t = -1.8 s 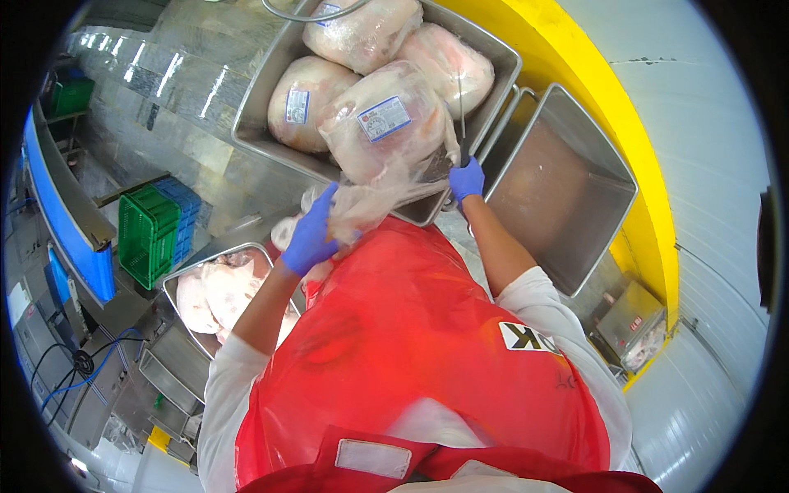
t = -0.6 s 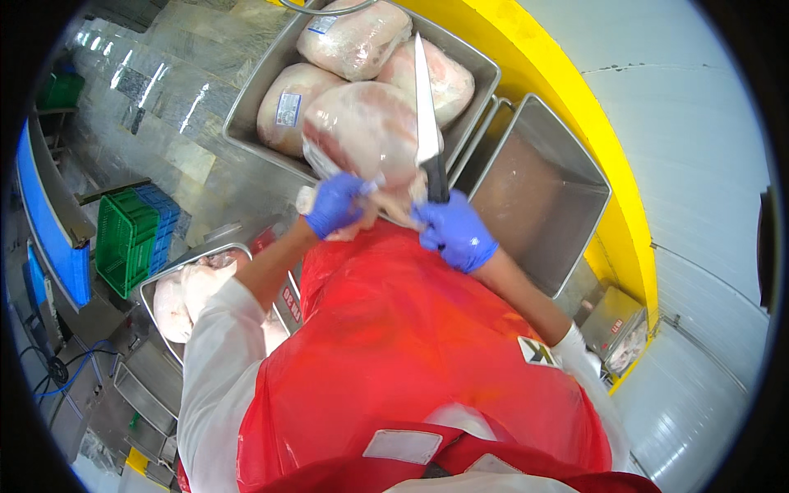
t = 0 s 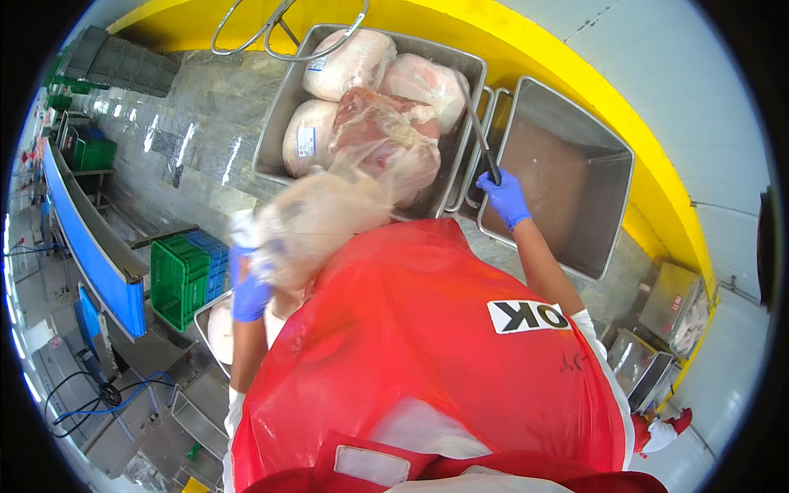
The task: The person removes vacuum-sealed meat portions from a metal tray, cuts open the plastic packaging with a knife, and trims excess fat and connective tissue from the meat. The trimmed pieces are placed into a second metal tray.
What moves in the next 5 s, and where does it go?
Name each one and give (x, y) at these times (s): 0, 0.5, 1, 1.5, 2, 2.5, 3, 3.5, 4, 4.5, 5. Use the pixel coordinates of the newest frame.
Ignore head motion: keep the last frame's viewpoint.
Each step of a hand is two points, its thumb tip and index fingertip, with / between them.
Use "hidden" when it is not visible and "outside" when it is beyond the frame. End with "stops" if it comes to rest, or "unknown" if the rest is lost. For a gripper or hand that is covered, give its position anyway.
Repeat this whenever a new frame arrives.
black-handled knife: (481, 133) (387, 160) (449, 164) (460, 171) (406, 152) (485, 155) (434, 142) (525, 150) (463, 202) (466, 132) (486, 134)
large red cut of raw meat: (385, 142) (379, 148) (384, 150) (384, 150) (375, 148) (384, 154) (383, 156) (394, 167) (393, 168) (391, 146) (394, 138)
loose clear plastic meat bag: (320, 212) (280, 234) (352, 195) (318, 193) (341, 192) (367, 204) (361, 207) (391, 223) (383, 225) (348, 178) (357, 177)
left hand: (252, 252)/(262, 237) (184, 271)/(187, 259) (345, 191)/(349, 158) (242, 166)/(243, 169) (327, 170)/(327, 148) (333, 166)/(328, 150) (316, 189)/(309, 152) (339, 192)/(339, 165) (336, 207)/(331, 210) (302, 133)/(312, 131) (281, 173)/(294, 172)
right hand: (480, 174)/(481, 176) (388, 178)/(390, 171) (441, 212)/(445, 211) (453, 219)/(455, 222) (404, 166)/(415, 167) (466, 196)/(471, 200) (411, 172)/(424, 186) (501, 183)/(507, 193) (445, 218)/(445, 223) (455, 148)/(453, 157) (471, 182)/(472, 185)

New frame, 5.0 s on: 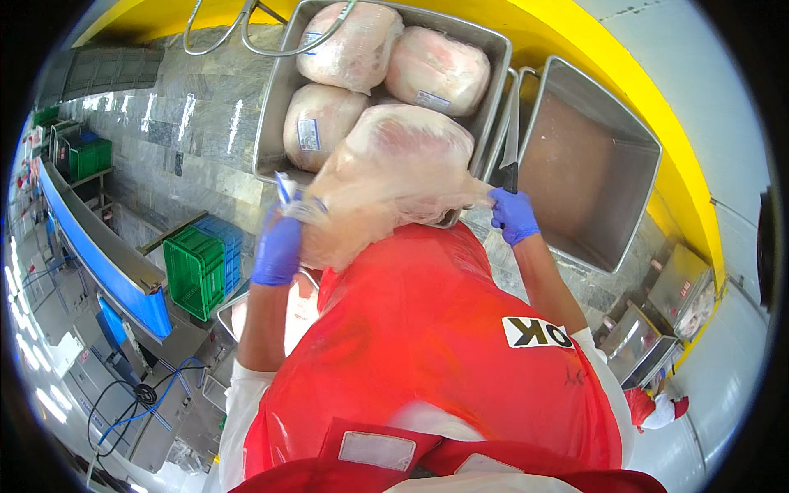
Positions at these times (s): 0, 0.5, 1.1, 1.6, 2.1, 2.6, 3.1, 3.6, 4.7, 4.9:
black-handled knife: (512, 138) (497, 97) (458, 96) (451, 105) (471, 153) (386, 88) (432, 96) (456, 130) (467, 181) (477, 182)
large red cut of raw meat: (409, 154) (430, 144) (387, 125) (394, 117) (397, 148) (375, 142) (368, 142) (424, 149) (384, 139) (393, 138)
loose clear plastic meat bag: (370, 197) (371, 186) (395, 176) (370, 173) (357, 188) (340, 194) (343, 165) (382, 190) (371, 189) (399, 193)
left hand: (288, 204)/(301, 196) (225, 224)/(250, 197) (342, 227)/(342, 212) (418, 178)/(415, 152) (342, 205)/(349, 193) (352, 251)/(357, 229) (314, 140)/(320, 113) (402, 162)/(418, 160) (366, 200)/(357, 190) (391, 181)/(394, 175)
right hand: (492, 193)/(494, 196) (502, 150)/(499, 154) (445, 125)/(443, 126) (434, 143)/(432, 144) (464, 203)/(461, 197) (357, 110)/(370, 116) (406, 161)/(411, 165) (429, 215)/(428, 216) (473, 227)/(476, 224) (479, 229)/(479, 225)

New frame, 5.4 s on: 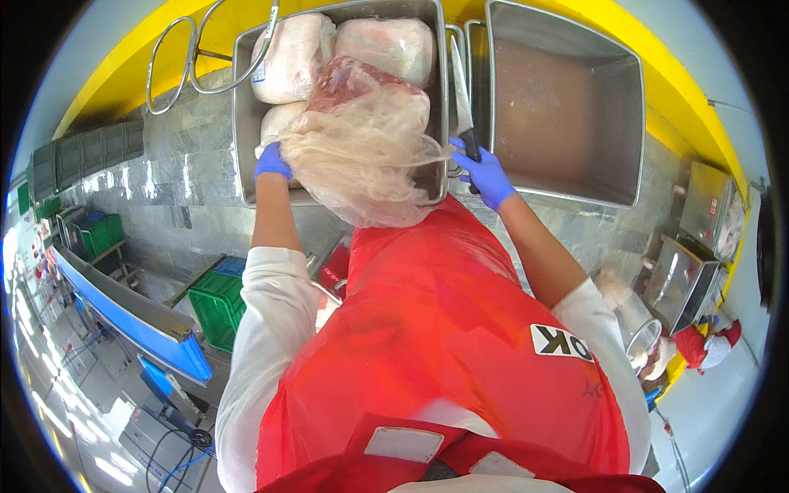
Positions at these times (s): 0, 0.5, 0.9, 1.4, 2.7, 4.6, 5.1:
black-handled knife: (464, 113) (352, 40) (452, 94) (451, 114) (451, 143) (447, 145) (447, 134)
large red cut of raw meat: (367, 111) (369, 127) (388, 129) (374, 117) (356, 121) (350, 145) (341, 132)
loose clear plastic meat bag: (361, 163) (359, 140) (363, 129) (336, 130) (329, 164) (352, 189) (338, 178)
left hand: (284, 133)/(293, 130) (364, 154)/(350, 116) (353, 93)/(341, 68) (306, 161)/(282, 128) (289, 152)/(286, 163) (330, 171)/(316, 181) (397, 119)/(372, 102)
right hand: (454, 154)/(454, 142) (333, 56)/(324, 61) (439, 119)/(440, 126) (452, 160)/(453, 164) (476, 184)/(477, 182) (491, 167)/(493, 145) (481, 151)/(490, 143)

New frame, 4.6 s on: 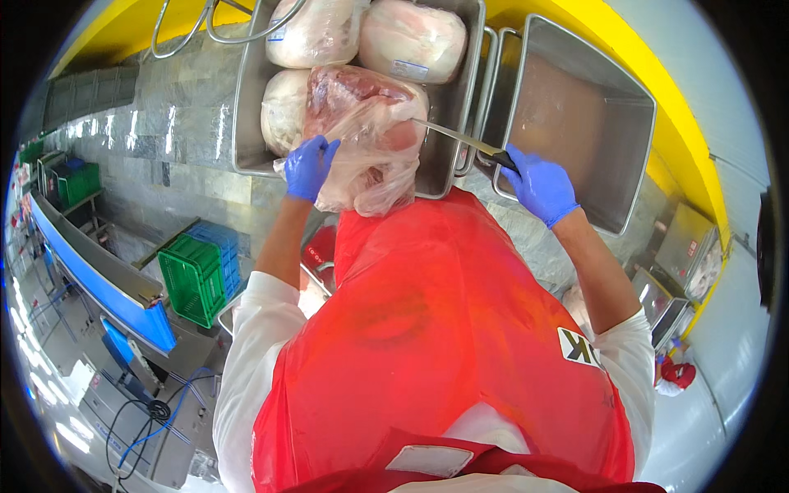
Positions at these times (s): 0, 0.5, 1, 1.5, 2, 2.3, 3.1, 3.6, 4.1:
black-handled knife: (469, 141) (467, 130) (470, 139) (444, 110) (432, 99) (436, 118) (434, 132) (461, 147) (422, 113)
large red cut of raw meat: (365, 121) (357, 106) (365, 107) (364, 109) (371, 101) (372, 104) (365, 109) stops
loose clear plastic meat bag: (360, 166) (347, 153) (366, 154) (363, 157) (361, 150) (361, 150) (360, 161) (364, 165) (365, 168)
left hand: (339, 144)/(322, 152) (418, 104)/(396, 82) (372, 99)/(366, 95) (366, 102)/(352, 108) (345, 87)/(311, 76) (343, 89)/(312, 77) (392, 101)/(377, 86) (355, 132)/(348, 128) (360, 142)/(356, 139)
right hand: (508, 170)/(513, 150) (498, 153)/(506, 147) (499, 174)/(501, 150) (480, 138)/(473, 120) (472, 121)/(463, 104) (465, 151)/(457, 126) (454, 174)/(450, 145) (495, 184)/(488, 158) (458, 139)/(445, 124)

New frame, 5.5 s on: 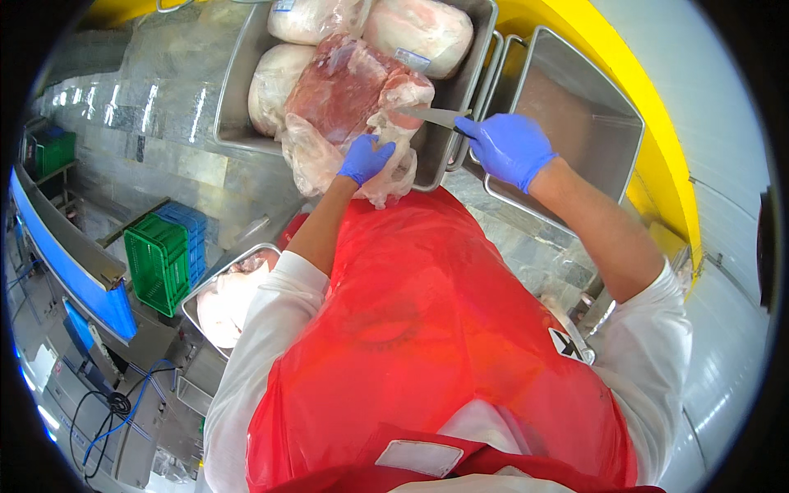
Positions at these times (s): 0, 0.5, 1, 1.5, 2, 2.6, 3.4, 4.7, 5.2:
black-handled knife: (438, 117) (434, 142) (451, 145) (469, 183) (434, 142) (442, 129) (419, 165) (426, 169) (396, 140)
large red cut of raw meat: (357, 96) (352, 96) (360, 94) (361, 98) (357, 107) (360, 100) (357, 108) (346, 107) (338, 106)
loose clear plastic meat bag: (345, 163) (341, 166) (341, 162) (344, 163) (338, 175) (339, 171) (350, 183) (329, 175) (342, 180)
left hand: (395, 149)/(381, 151) (390, 157)/(384, 161) (404, 149)/(380, 142) (382, 145)/(383, 152) (383, 145)/(386, 156) (394, 156)/(393, 163) (360, 162)/(358, 179) (329, 156)/(323, 136) (343, 159)/(335, 168)
right hand: (477, 144)/(465, 128) (454, 176)/(450, 154) (474, 186)/(474, 161) (488, 224)/(490, 200) (481, 174)/(468, 152) (481, 159)/(467, 138) (444, 204)/(444, 174) (455, 210)/(452, 179) (442, 170)/(433, 147)

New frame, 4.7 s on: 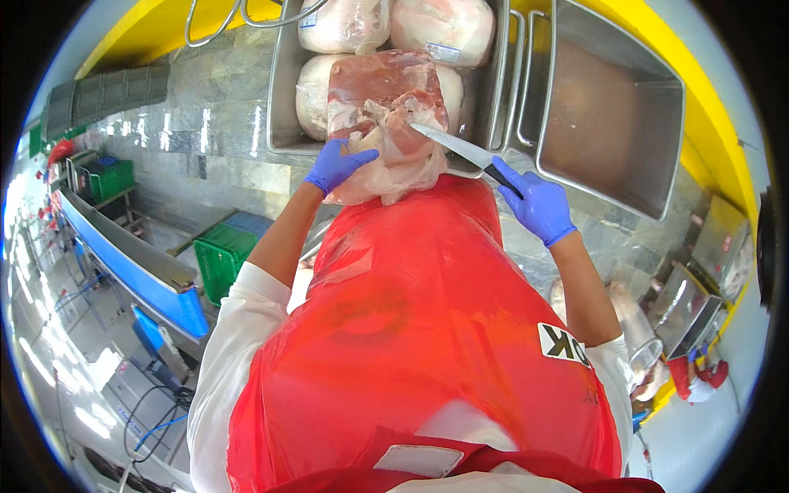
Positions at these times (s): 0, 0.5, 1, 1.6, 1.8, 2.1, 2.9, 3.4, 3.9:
black-handled knife: (469, 153) (432, 128) (415, 131) (437, 136) (432, 140) (421, 142) (414, 142) (418, 143) (403, 132)
large red cut of raw meat: (386, 106) (379, 106) (379, 104) (367, 104) (370, 103) (376, 102) (369, 108) (364, 105) (363, 96)
loose clear plastic meat bag: (382, 170) (394, 174) (390, 171) (393, 178) (392, 174) (387, 174) (387, 174) (369, 179) (349, 170)
left hand: (378, 152)/(370, 135) (392, 154)/(386, 163) (396, 155)/(389, 163) (381, 160)/(376, 173) (374, 159)/(371, 173) (361, 155)/(361, 166) (367, 162)/(363, 167) (346, 162)/(344, 167) (315, 153)/(310, 155)
right hand: (503, 190)/(495, 160) (479, 151)/(467, 130) (457, 142)/(449, 129) (480, 156)/(465, 133) (473, 161)/(460, 139) (457, 166)/(447, 146) (452, 161)/(443, 144) (461, 167)/(445, 147) (445, 144)/(427, 128)

